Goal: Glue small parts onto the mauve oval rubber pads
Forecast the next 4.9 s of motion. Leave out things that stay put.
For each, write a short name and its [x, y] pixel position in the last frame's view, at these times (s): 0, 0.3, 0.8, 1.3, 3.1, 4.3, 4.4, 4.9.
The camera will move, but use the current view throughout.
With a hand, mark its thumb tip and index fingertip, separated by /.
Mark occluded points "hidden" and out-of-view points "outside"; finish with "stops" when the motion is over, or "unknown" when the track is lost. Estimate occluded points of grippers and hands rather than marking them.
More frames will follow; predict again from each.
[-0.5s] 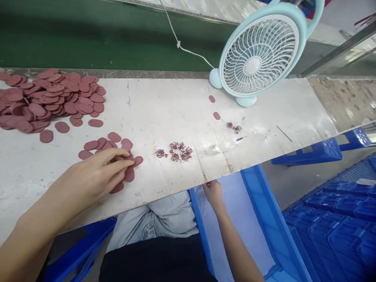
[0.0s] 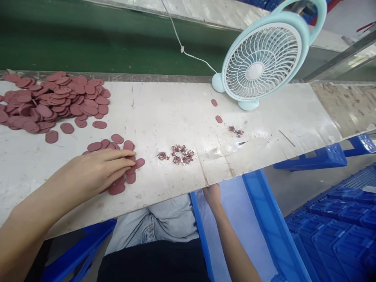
clear plastic glue bottle: [223, 150] [223, 150] [227, 150] [216, 190] [195, 215] [220, 150] stops
mauve oval rubber pad: hidden [126, 164] [154, 216] [158, 210] [155, 211] [151, 206] [150, 205] [148, 209]
left hand: [115, 167]/[132, 164] [123, 170]/[129, 161] [148, 218]/[154, 207] [158, 217]/[161, 198] [154, 215]/[157, 202] [148, 207]/[153, 196] [148, 207]/[153, 196] [144, 210]/[149, 200]
right hand: [201, 182]/[202, 181] [207, 181]/[208, 185] [236, 152]/[216, 145] [211, 193]/[199, 183] [186, 220]/[188, 195] [234, 152]/[219, 146] [199, 165]/[201, 156] [182, 173]/[188, 168]

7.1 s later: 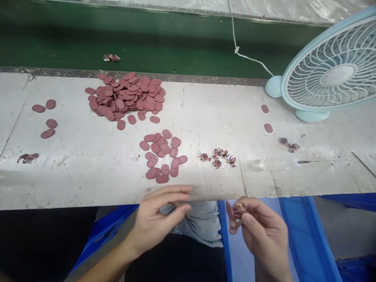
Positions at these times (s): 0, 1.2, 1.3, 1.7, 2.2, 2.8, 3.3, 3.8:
mauve oval rubber pad: [175, 164] [174, 164] [175, 170] [162, 185] [165, 181] [167, 172] [162, 176] [156, 180]
left hand: [187, 205]/[190, 196] [171, 170]/[173, 160] [171, 177]/[174, 169] [160, 193]/[162, 191] [163, 192]/[165, 186] [165, 189]/[171, 182] [163, 189]/[168, 183] [151, 185]/[154, 178]
right hand: [241, 212]/[238, 206] [235, 191]/[238, 189] [235, 191]/[238, 188] [243, 192]/[245, 195] [197, 125]/[196, 126] [162, 66]/[164, 58] [210, 120]/[210, 122] [304, 174]/[282, 163]

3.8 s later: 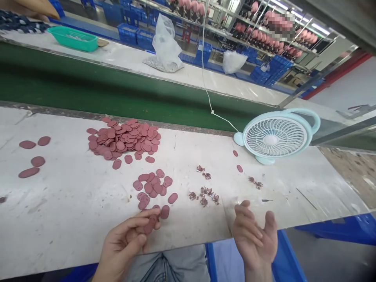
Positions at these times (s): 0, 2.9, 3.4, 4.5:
clear plastic glue bottle: [246, 202] [239, 266] [245, 201] [245, 201]
mauve oval rubber pad: [150, 225] [193, 257] [185, 252] [180, 250]
small red-and-white figurine: [216, 198] [216, 198] [216, 198] [213, 236]
left hand: [144, 232]/[147, 223] [190, 262]/[191, 246] [181, 255]/[184, 241] [177, 255]/[178, 243]
right hand: [265, 212]/[250, 202] [240, 261]/[226, 242] [258, 208]/[250, 196] [211, 241]/[210, 229]

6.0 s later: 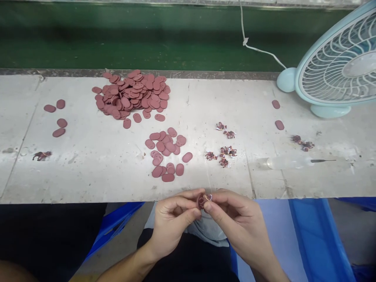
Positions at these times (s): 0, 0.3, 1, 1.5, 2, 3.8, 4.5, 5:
clear plastic glue bottle: [285, 163] [285, 163] [285, 163] [285, 163] [285, 163] hidden [271, 237] [289, 175]
mauve oval rubber pad: [200, 201] [230, 208] hidden hidden hidden hidden hidden hidden
mauve oval rubber pad: [180, 169] [180, 169] [186, 180] [176, 192] [224, 233] [207, 208] [207, 208] [206, 206]
small red-and-white figurine: [206, 200] [240, 206] hidden hidden hidden hidden hidden hidden
left hand: [199, 210]/[198, 209] [202, 213]/[205, 196] [184, 192]/[195, 187] [174, 190]/[172, 188] [221, 231]/[218, 228] [206, 214]/[209, 200] [205, 215]/[208, 200] [203, 210]/[206, 197]
right hand: [206, 206]/[201, 200] [244, 209]/[242, 203] [257, 194]/[255, 194] [255, 189]/[256, 195] [231, 241]/[222, 232] unknown

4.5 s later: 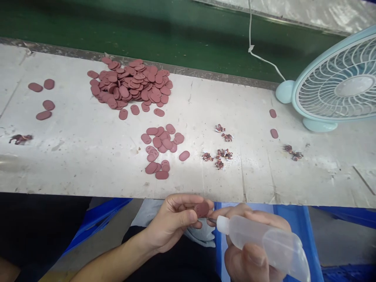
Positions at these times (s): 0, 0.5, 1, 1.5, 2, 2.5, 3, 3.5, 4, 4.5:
clear plastic glue bottle: [264, 241] [280, 182] [279, 172] stops
mauve oval rubber pad: [201, 209] [200, 206] [184, 196] [181, 193] [194, 201] [198, 203] [199, 202] [206, 206] [252, 222] hidden
mauve oval rubber pad: [184, 156] [184, 156] [184, 156] [184, 156] [184, 156] [184, 156] [184, 156] [184, 156] [185, 159] [185, 164]
small red-and-white figurine: [227, 137] [227, 137] [228, 137] [246, 168] [205, 203] [205, 203] [206, 201] [213, 202] [253, 217] hidden
left hand: [199, 216]/[202, 201] [197, 211]/[200, 198] [180, 198]/[180, 190] [178, 197]/[179, 191] [192, 209]/[189, 202] [195, 209]/[193, 212] [194, 207]/[194, 211] [200, 210]/[201, 207] [177, 161]/[194, 162] [179, 177]/[196, 173]
right hand: [255, 245]/[245, 209] [293, 183]/[277, 167] [239, 150]/[232, 142] [242, 169]/[240, 162] [201, 213]/[197, 201] [202, 213]/[197, 201] [202, 213]/[200, 202] [210, 213]/[211, 201] [254, 221]/[252, 220] [250, 190]/[251, 185]

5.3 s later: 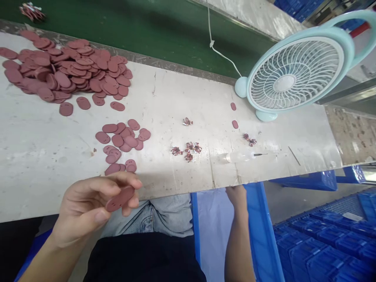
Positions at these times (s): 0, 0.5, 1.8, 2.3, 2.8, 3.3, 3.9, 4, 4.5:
clear plastic glue bottle: [236, 157] [236, 157] hidden [215, 217] [219, 207] [237, 155] hidden hidden hidden
mauve oval rubber pad: [120, 199] [165, 212] [166, 201] [166, 202] [165, 202] [153, 191] [156, 191] stops
small red-and-white figurine: [32, 12] [32, 12] [32, 12] [32, 12] [32, 12] [32, 12] [156, 28] [160, 33] [176, 54]
left hand: [112, 205]/[119, 192] [158, 215]/[165, 202] [164, 204]/[170, 189] [163, 204]/[169, 190] [162, 203]/[169, 189] [150, 193]/[157, 181] [150, 193]/[158, 181] [150, 194]/[159, 181] [148, 196]/[158, 181]
right hand: [230, 180]/[229, 184] [258, 165]/[230, 156] unknown

